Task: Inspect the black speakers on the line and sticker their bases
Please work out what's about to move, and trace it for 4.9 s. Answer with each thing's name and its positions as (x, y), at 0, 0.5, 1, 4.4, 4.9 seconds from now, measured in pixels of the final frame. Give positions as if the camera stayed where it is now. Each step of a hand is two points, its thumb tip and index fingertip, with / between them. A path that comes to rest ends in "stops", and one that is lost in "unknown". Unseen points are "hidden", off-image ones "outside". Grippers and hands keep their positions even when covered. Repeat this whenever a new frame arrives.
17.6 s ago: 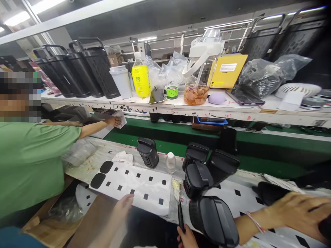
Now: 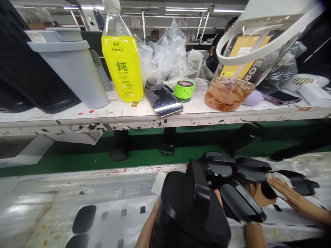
black speaker with handle: hidden (146, 214) (158, 224) (180, 226) (174, 229)

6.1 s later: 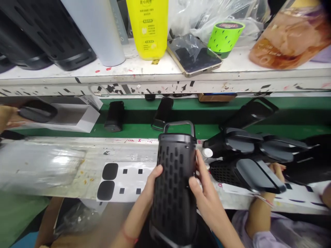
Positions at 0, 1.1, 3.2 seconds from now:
black speaker with handle: (175, 186) (166, 158) (194, 101)
black speaker with handle: (246, 175) (246, 175) (225, 203)
left hand: (165, 166)/(175, 160) (166, 158)/(164, 156) unknown
right hand: (186, 174)/(196, 151) (192, 165)/(186, 166) (235, 170)/(221, 137)

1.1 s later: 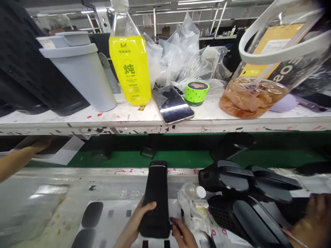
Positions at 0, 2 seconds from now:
black speaker with handle: (156, 200) (160, 173)
black speaker with handle: (243, 220) outside
right hand: (185, 210)/(180, 209) outside/(185, 217)

